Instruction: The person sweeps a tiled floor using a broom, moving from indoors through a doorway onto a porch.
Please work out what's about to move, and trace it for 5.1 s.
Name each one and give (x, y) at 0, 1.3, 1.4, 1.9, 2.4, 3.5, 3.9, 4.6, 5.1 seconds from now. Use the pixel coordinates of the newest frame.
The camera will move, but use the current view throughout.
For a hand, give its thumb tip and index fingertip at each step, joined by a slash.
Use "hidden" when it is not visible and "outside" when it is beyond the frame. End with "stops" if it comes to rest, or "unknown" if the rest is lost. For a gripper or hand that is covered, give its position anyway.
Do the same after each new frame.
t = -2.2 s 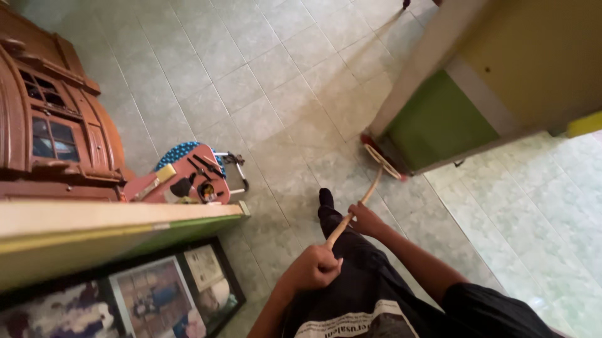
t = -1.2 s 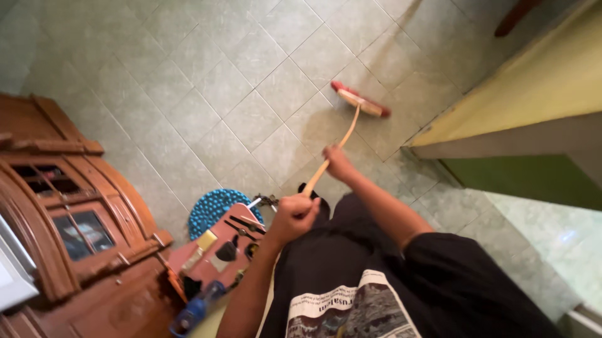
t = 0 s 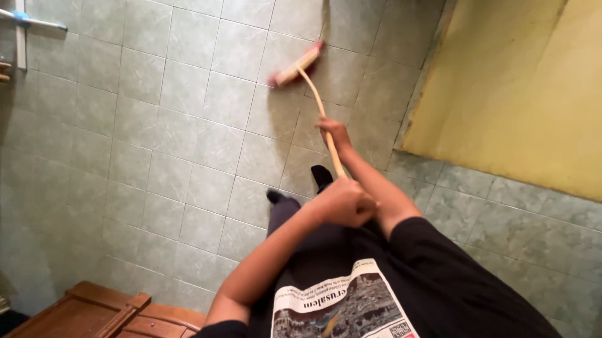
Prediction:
wooden-handled broom with red bristles: (322, 111) outside outside outside outside outside outside outside outside
left hand: (375, 209)/(360, 213) outside outside outside outside outside outside outside outside
right hand: (320, 125)/(315, 123) outside outside outside outside outside outside outside outside

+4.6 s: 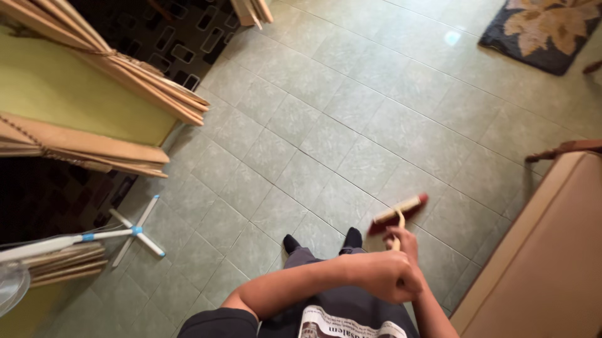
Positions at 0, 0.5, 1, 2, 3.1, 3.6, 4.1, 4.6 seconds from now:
wooden-handled broom with red bristles: (402, 223) (421, 206) (459, 274) (496, 141) (517, 27) (552, 31) (511, 26) outside
left hand: (409, 294)/(399, 292) (416, 297)/(401, 292) (436, 299)/(407, 287) (482, 170)/(445, 156) (531, 55)/(523, 49) outside/(576, 10) (537, 55)/(529, 48) outside
right hand: (392, 233)/(388, 231) (399, 219)/(396, 216) (412, 269)/(411, 263) (448, 168)/(446, 169) (473, 70)/(473, 70) (484, 91)/(483, 90) (460, 76)/(464, 71) outside

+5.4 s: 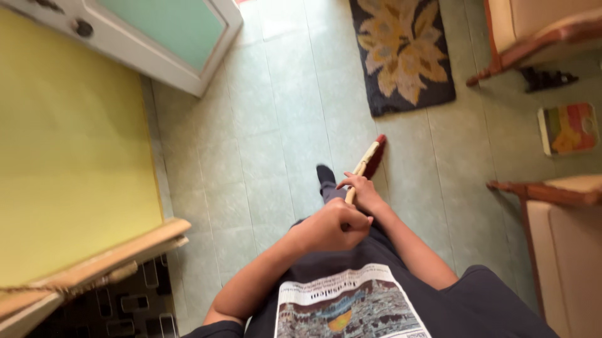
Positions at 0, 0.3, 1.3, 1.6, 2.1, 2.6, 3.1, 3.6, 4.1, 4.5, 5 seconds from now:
wooden-handled broom with red bristles: (361, 172) (314, 86) (261, 3) outside outside outside outside outside outside outside outside
left hand: (369, 226)/(345, 234) (332, 152)/(322, 152) outside outside outside outside outside outside outside outside outside
right hand: (347, 195)/(341, 187) (316, 117)/(311, 119) (265, 56)/(262, 57) (255, 1)/(251, 1) outside outside outside outside outside outside (234, 17)/(235, 18)

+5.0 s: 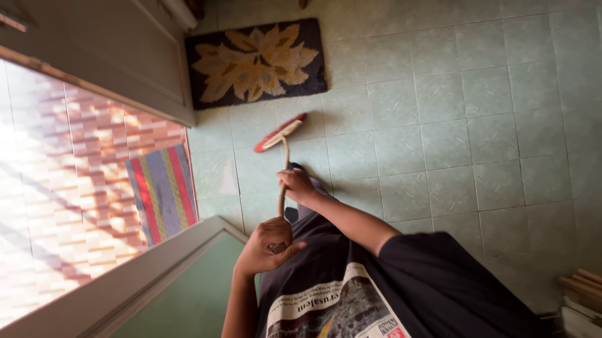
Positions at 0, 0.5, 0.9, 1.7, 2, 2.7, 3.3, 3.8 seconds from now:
wooden-handled broom with red bristles: (286, 166) (394, 148) (450, 139) (440, 180) (410, 241) (433, 208) (406, 299) (405, 325)
left hand: (303, 245)/(277, 251) (368, 215)/(355, 208) (435, 183)/(413, 182) (471, 247)/(458, 261) (515, 300)/(506, 327) (515, 262)/(512, 284) (501, 260)/(498, 273) (408, 295)/(385, 307)
right hand: (281, 186)/(282, 185) (353, 156)/(359, 162) (404, 149)/(411, 150) (398, 199)/(402, 200) (384, 247)/(390, 244) (418, 215)/(425, 205) (404, 283)/(402, 278) (450, 317)/(450, 306)

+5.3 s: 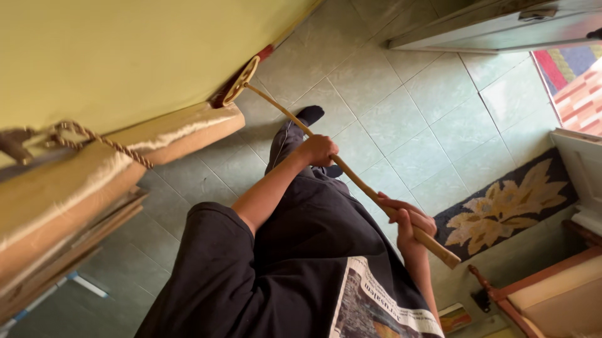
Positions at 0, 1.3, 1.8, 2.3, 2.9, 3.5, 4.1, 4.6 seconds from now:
wooden-handled broom with red bristles: (306, 131) (373, 103) (316, 143) (373, 166) (405, 97) (399, 129) (468, 175) (555, 219)
left hand: (330, 159)/(327, 159) (383, 136)/(381, 137) (338, 165)/(338, 163) (370, 186)/(368, 186) (372, 124)/(381, 127) (378, 163)/(381, 161) (426, 182)/(432, 184) (490, 210)/(496, 218)
right hand: (401, 205)/(389, 220) (450, 220)/(430, 231) (407, 221)/(391, 223) (423, 296)/(407, 288) (418, 202)/(423, 193) (474, 259)/(459, 254) (525, 262)/(520, 261) (569, 334)/(575, 332)

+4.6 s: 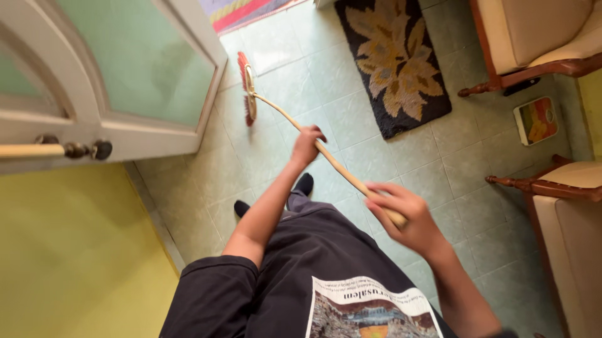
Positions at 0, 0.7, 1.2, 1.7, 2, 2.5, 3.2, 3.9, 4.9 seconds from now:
wooden-handled broom with red bristles: (299, 128) (347, 170) (333, 102) (311, 53) outside outside outside outside outside
left hand: (317, 143)/(326, 142) (355, 210)/(356, 210) (308, 113)/(317, 108) (283, 76)/(289, 74) (279, 34)/(280, 16) outside outside outside outside
right hand: (369, 206)/(369, 198) (385, 290)/(383, 268) (363, 189)/(369, 182) (355, 143)/(356, 138) (323, 40)/(317, 30) (328, 12)/(326, 4) outside outside outside

